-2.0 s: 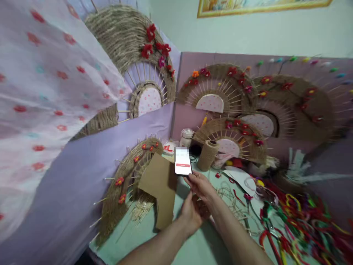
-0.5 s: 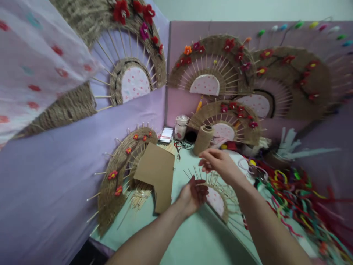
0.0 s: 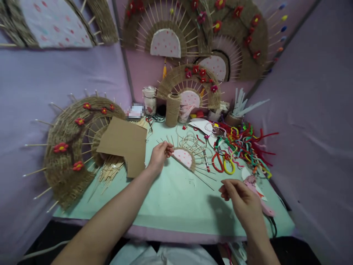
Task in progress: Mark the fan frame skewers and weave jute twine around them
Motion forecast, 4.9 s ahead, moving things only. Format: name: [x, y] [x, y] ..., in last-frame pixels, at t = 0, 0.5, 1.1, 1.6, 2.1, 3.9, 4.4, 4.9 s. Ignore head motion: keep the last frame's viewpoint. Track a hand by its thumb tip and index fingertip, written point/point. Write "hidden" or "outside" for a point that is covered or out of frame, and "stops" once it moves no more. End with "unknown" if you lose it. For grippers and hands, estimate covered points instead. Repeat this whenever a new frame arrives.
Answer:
small fan frame with bare skewers: [184, 158] [181, 157] [182, 148] [174, 148] [169, 141] [164, 139] [158, 140] [158, 141]
loose strand of jute twine: [190, 141] [190, 141] [190, 141] [190, 141] [190, 141] hidden [194, 150] [197, 130]
left hand: [167, 140]/[171, 147] [166, 146]/[163, 141] [171, 144]/[170, 149] [171, 146]/[173, 146] [163, 139]/[166, 137] [160, 136]/[166, 132] [155, 134]/[160, 131] [155, 134]/[161, 131]
right hand: [223, 182]/[220, 185] [183, 165]/[189, 150] [189, 155]/[187, 150] [186, 159]/[185, 152] [211, 143]/[206, 144] unknown

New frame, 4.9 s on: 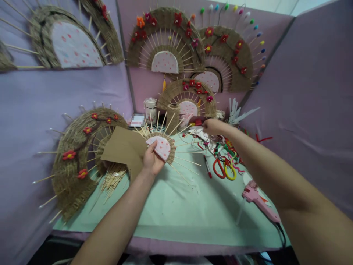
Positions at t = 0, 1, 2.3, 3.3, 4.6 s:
small fan frame with bare skewers: [161, 147] [166, 151] [191, 176] [188, 176] [176, 175]
notched brown cardboard sheet: [125, 149] [125, 149] [125, 149] [125, 149] [119, 136]
left hand: [157, 141]/[163, 137] [161, 146]/[167, 144] [183, 176]/[187, 179] [183, 190]/[184, 188] [114, 168]/[118, 160]
right hand: [203, 131]/[204, 131] [202, 134]/[205, 134] [213, 162]/[215, 164] [212, 162]/[215, 165] [180, 180]/[173, 172]

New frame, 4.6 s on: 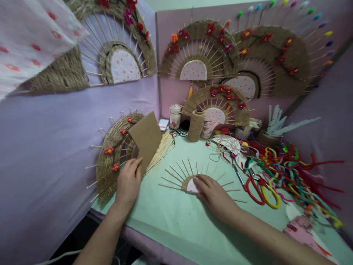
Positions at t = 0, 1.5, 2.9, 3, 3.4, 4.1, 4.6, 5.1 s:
small fan frame with bare skewers: [196, 185] [208, 176] [210, 181] [210, 181] [210, 183] stops
notched brown cardboard sheet: [146, 138] [141, 142] stops
red pen: [239, 178] [239, 178] [239, 178] [239, 178] [239, 178] [238, 165] hidden hidden
left hand: [140, 166]/[144, 159] [205, 189]/[208, 169] [208, 195]/[215, 178] [209, 195]/[216, 179] [209, 197]/[216, 178] [211, 197]/[216, 178] [210, 197]/[215, 178] [208, 197]/[214, 178]
right hand: [200, 190]/[193, 181] [259, 191]/[262, 189] [250, 168]/[255, 169] [242, 162]/[244, 163] [235, 146]/[231, 144] [240, 172]/[242, 172] [256, 165]/[257, 164] [244, 163]/[244, 164]

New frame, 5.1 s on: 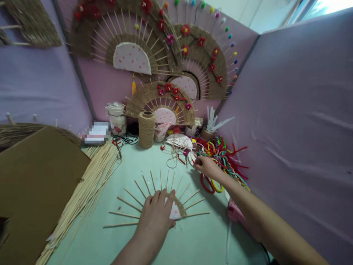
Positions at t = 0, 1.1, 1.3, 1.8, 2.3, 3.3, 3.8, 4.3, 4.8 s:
white semicircular paper cutout: [179, 141] [176, 139] [176, 138] [180, 132] [180, 133] [178, 143] stops
left hand: [169, 220]/[173, 192] [171, 221]/[173, 192] [171, 220]/[173, 192] [178, 198]/[176, 183] unknown
right hand: [196, 165]/[196, 165] [179, 147]/[182, 143] [179, 145]/[182, 142] [184, 137]/[187, 137] [186, 137]/[187, 137] [203, 151]/[205, 150] [217, 177]/[220, 175] [214, 180]/[215, 172] [214, 181]/[214, 175]

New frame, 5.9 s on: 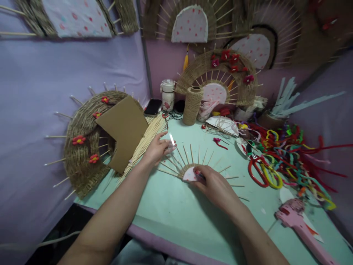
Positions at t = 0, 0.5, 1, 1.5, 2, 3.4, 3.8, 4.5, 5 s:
red pen: [200, 175] [197, 173] [202, 161] [207, 158] [207, 156] [191, 158] [202, 164] stops
clear plastic ruler: [173, 144] [171, 151] [170, 151] [167, 152] [168, 152] [167, 155] [162, 162] [165, 165] [166, 166]
left hand: [172, 141]/[168, 132] [168, 140]/[162, 129] [168, 139]/[161, 128] [165, 139]/[160, 128] [166, 139]/[161, 128] [166, 150]/[162, 154] [156, 158]/[144, 150] [161, 161]/[152, 152] [161, 161]/[153, 152]
right hand: [195, 182]/[194, 173] [191, 177]/[195, 164] [200, 166]/[199, 155] [208, 162]/[203, 152] [207, 161]/[207, 148] [184, 162]/[183, 166] [196, 165]/[196, 170] stops

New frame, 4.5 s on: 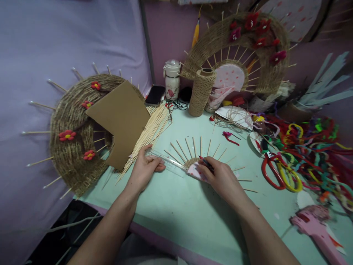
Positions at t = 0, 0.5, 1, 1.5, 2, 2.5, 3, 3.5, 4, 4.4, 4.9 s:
red pen: [207, 164] [206, 163] [206, 164] [198, 170] [197, 165] [200, 155] [195, 154] [199, 153] [199, 152] [204, 150] [200, 150]
right hand: [201, 165]/[201, 170] [200, 164]/[201, 168] [200, 164]/[200, 167] [196, 178]/[193, 163] [193, 175]/[194, 162] [197, 151]/[190, 141] [186, 150]/[186, 144] [190, 148]/[189, 143] [190, 148]/[188, 144] [191, 149]/[187, 151] [189, 149]/[190, 152]

